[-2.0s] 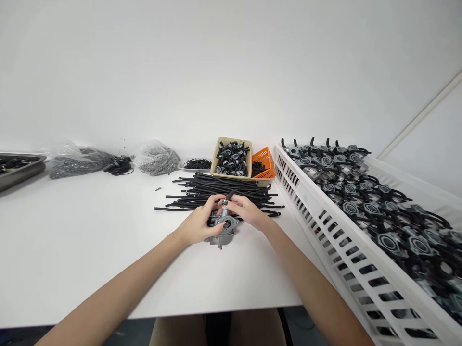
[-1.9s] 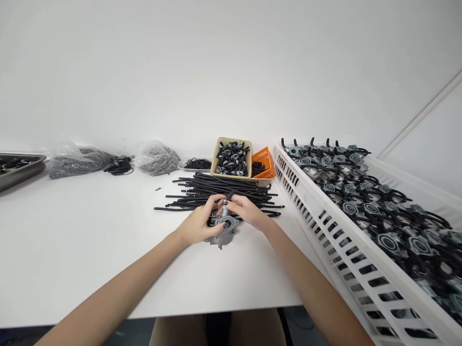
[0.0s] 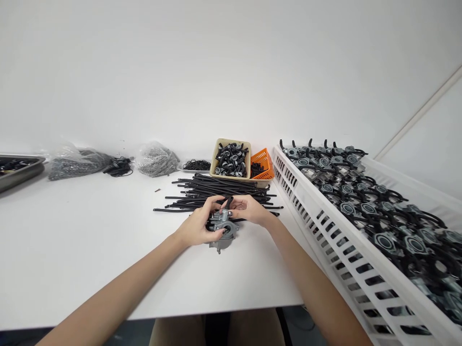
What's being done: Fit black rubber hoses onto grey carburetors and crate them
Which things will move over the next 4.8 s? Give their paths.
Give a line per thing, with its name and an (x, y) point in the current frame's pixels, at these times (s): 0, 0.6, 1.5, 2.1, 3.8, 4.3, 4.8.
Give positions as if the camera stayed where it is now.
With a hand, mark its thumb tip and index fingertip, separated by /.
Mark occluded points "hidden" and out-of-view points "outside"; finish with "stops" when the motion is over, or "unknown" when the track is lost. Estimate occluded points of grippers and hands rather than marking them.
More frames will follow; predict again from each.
grey carburetor: (222, 232) (222, 227) (189, 194) (179, 189) hidden (196, 199) (193, 199)
metal cap with curved black rubber sleeve: (227, 204) (225, 206) (176, 171) (164, 165) hidden (187, 174) (183, 174)
long black rubber hose: hidden hidden (235, 222) (252, 217) (249, 202) (252, 201) (251, 206)
left hand: (222, 230)/(224, 199) (221, 226)/(219, 193) (177, 182)/(192, 182) (165, 177)/(178, 177) unknown
right hand: (226, 214)/(226, 211) (220, 215)/(222, 210) (241, 220)/(236, 223) (240, 203)/(239, 200) (216, 204)/(208, 201) (215, 202)/(208, 198) (212, 205)/(204, 203)

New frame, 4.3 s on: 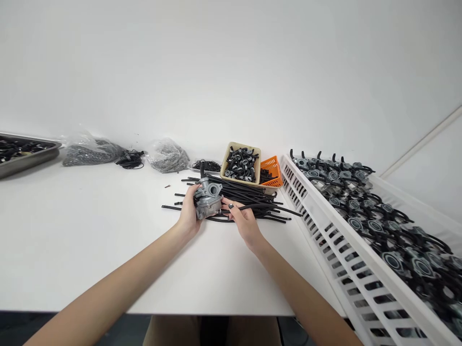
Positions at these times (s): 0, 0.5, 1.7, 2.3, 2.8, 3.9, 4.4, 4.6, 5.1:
metal cap with curved black rubber sleeve: (203, 173) (199, 173) (188, 171) (192, 172) (190, 172) (204, 179) (197, 176) (194, 175) (206, 179)
long black rubber hose: (263, 206) (263, 211) (255, 203) (257, 210) (257, 213) (267, 227) (255, 220) (265, 235) (239, 180)
left hand: (200, 185)/(207, 189) (194, 185)/(201, 189) (186, 184)/(193, 187) (189, 185)/(195, 188) (187, 186)/(194, 188) (192, 191)/(196, 187) unknown
right hand: (227, 204)/(220, 199) (226, 206)/(216, 203) (229, 202)/(215, 199) (225, 207)/(221, 218) (220, 212)/(214, 221) (222, 209)/(211, 200) (220, 210)/(212, 198) (220, 211)/(208, 204) (221, 210)/(232, 202)

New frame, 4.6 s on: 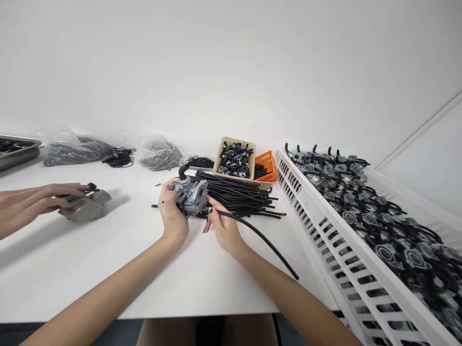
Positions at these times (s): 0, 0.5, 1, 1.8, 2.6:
grey carburetor: (191, 195) (202, 202) (203, 203) (213, 209) (201, 195)
metal cap with curved black rubber sleeve: (183, 172) (195, 177) (195, 176) (217, 181) (195, 178)
long black rubber hose: (258, 233) (231, 176) (213, 184) (222, 191) (213, 195)
left hand: (170, 187)/(180, 183) (189, 188)/(196, 186) (185, 186)/(202, 185) (201, 190)/(218, 200) (202, 189)/(195, 178)
right hand: (211, 209)/(199, 202) (213, 208)/(224, 199) (212, 214)/(215, 195) (217, 219)/(226, 181) (219, 208)/(216, 209)

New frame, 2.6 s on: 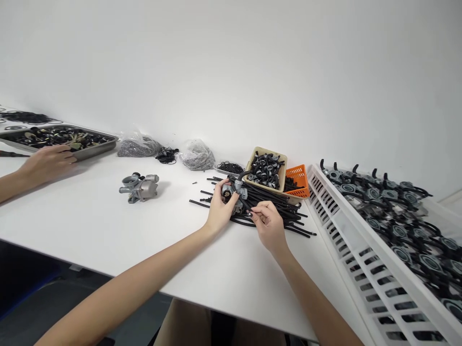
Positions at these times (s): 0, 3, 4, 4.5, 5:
grey carburetor: (235, 197) (423, 203) stops
long black rubber hose: (246, 199) (448, 206) (442, 204) stops
right hand: (251, 213)/(248, 213) (448, 205)/(460, 202) unknown

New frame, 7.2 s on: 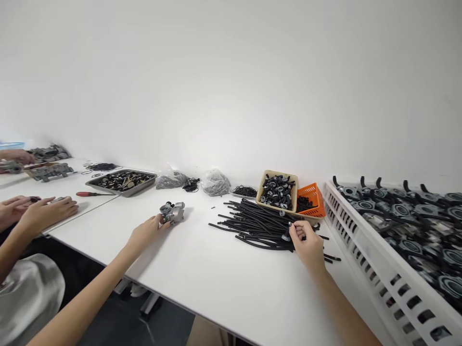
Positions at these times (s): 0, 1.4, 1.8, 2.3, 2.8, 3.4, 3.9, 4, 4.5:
grey carburetor: (172, 213) (269, 265) (268, 260) (267, 259) (266, 256) stops
metal cap with curved black rubber sleeve: (288, 235) (293, 229) (287, 231) (277, 241) (275, 239) (275, 238) stops
left hand: (169, 220)/(161, 223) (286, 252)/(266, 250) (270, 286)/(276, 245) (266, 269)/(275, 246) (266, 260)/(272, 243) (266, 259)/(272, 242) (267, 259)/(266, 248) (267, 259)/(266, 248) (266, 257)/(269, 245)
right hand: (292, 226)/(292, 228) (299, 220)/(299, 224) (293, 219)/(296, 224) (280, 232)/(284, 234) (281, 234)/(285, 231) (279, 233)/(287, 233) (276, 239)/(275, 230) (275, 240)/(272, 232) (274, 240)/(272, 235)

